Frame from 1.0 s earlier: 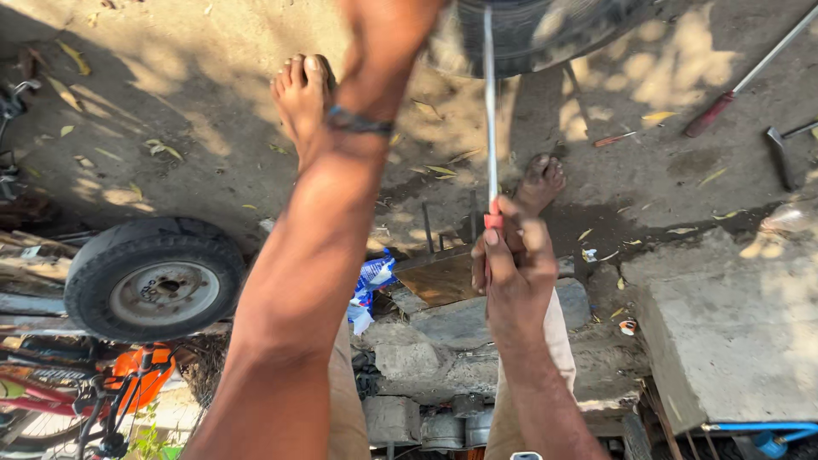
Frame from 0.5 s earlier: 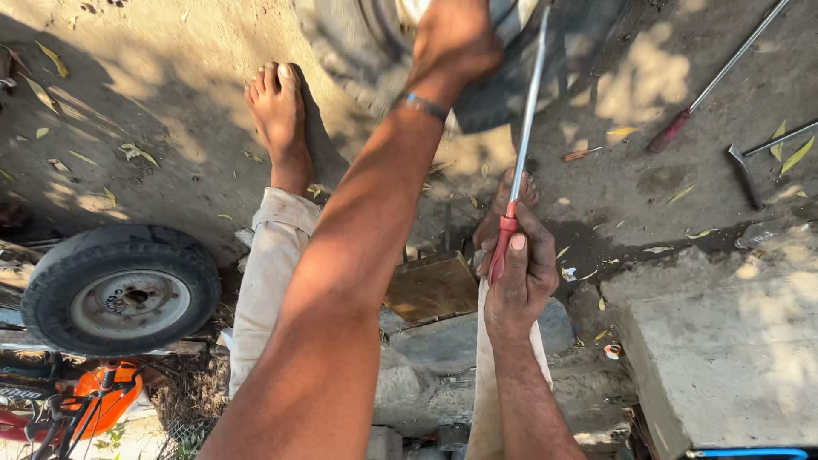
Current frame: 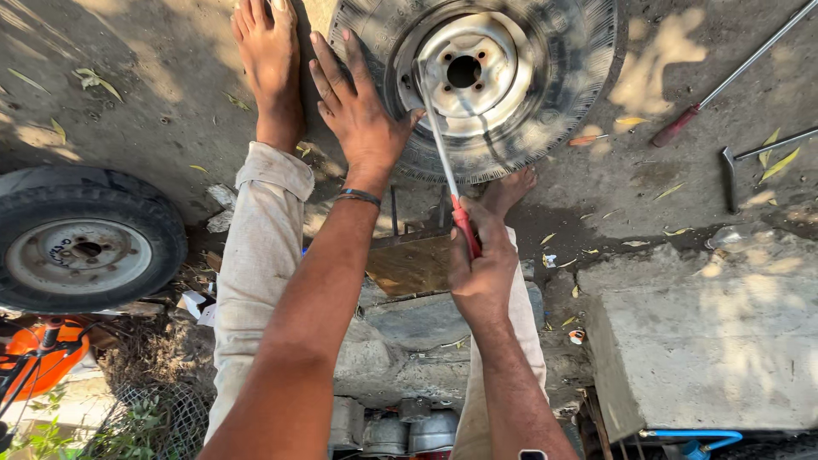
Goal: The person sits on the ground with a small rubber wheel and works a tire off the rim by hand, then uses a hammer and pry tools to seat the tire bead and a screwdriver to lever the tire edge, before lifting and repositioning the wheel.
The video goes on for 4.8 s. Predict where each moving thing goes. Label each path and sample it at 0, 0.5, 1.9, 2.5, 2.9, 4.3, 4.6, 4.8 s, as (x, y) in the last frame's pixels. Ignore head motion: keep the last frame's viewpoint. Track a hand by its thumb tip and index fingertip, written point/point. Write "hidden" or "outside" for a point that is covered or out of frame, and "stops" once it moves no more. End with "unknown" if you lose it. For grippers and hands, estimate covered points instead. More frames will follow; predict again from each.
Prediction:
dusty grey tire on silver rim: (470, 70) (469, 71) (473, 69) (476, 66) (478, 64) (467, 102) (462, 97) (461, 97)
long screwdriver with bright red handle: (449, 172) (439, 178) (444, 164) (429, 159) (449, 161) (639, 150) stops
left hand: (421, 111)/(341, 32) (417, 105)/(347, 33) (362, 63)/(326, 38) unknown
right hand: (461, 233)/(466, 203) (450, 248)/(453, 217) (448, 218)/(453, 192) (429, 209)/(438, 193) (461, 203)/(478, 195) (426, 212)/(451, 172) (429, 223)/(449, 186) (429, 223)/(447, 185)

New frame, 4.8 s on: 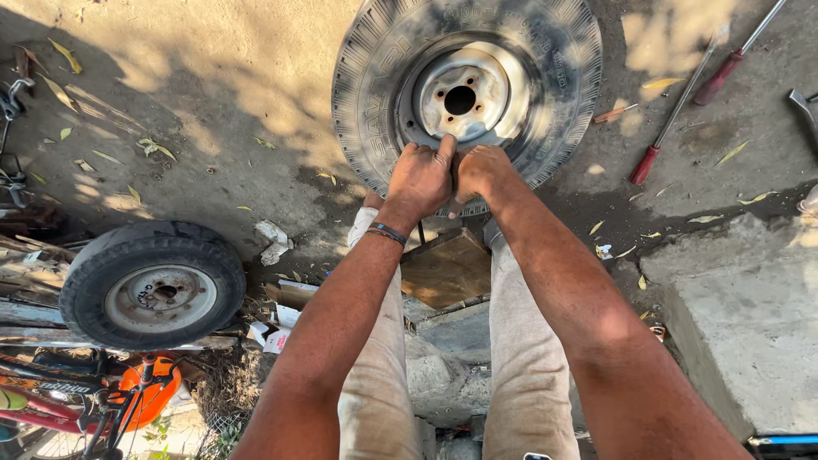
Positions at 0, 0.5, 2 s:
left hand: (450, 174)/(449, 144) (449, 150)/(449, 145) (455, 176)/(443, 188)

